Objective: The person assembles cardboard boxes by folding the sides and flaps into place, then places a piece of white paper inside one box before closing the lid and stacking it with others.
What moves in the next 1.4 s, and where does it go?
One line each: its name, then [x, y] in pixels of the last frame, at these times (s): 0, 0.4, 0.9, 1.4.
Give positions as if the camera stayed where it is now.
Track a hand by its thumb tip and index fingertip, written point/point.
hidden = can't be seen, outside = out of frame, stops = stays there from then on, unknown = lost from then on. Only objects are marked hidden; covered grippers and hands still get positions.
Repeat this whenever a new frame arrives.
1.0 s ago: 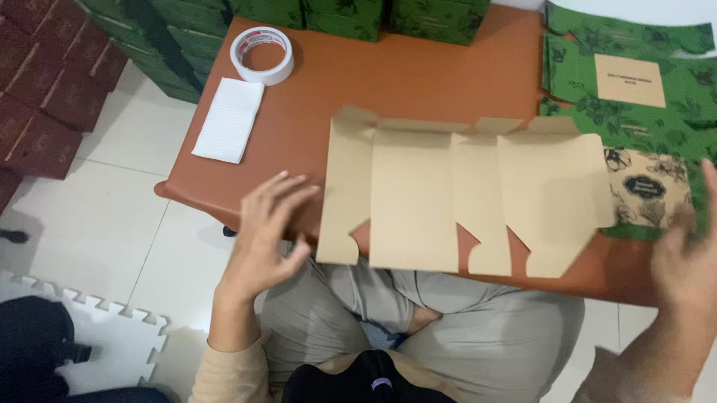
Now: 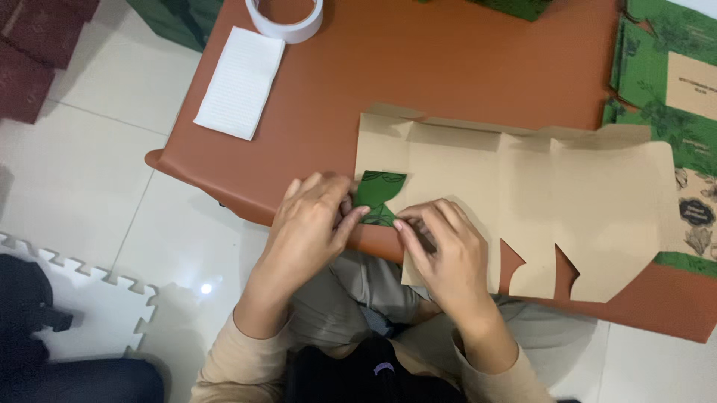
flat die-cut cardboard box blank, brown inside and green outside: [507, 204] [497, 193] [510, 198] [515, 191]
left hand: [362, 210]/[355, 197] [360, 192]/[361, 175] [365, 193]/[361, 177] [411, 249]/[373, 240]
right hand: [399, 221]/[396, 221] [384, 256]/[370, 220] [412, 294]/[413, 229] [481, 219]/[493, 227]

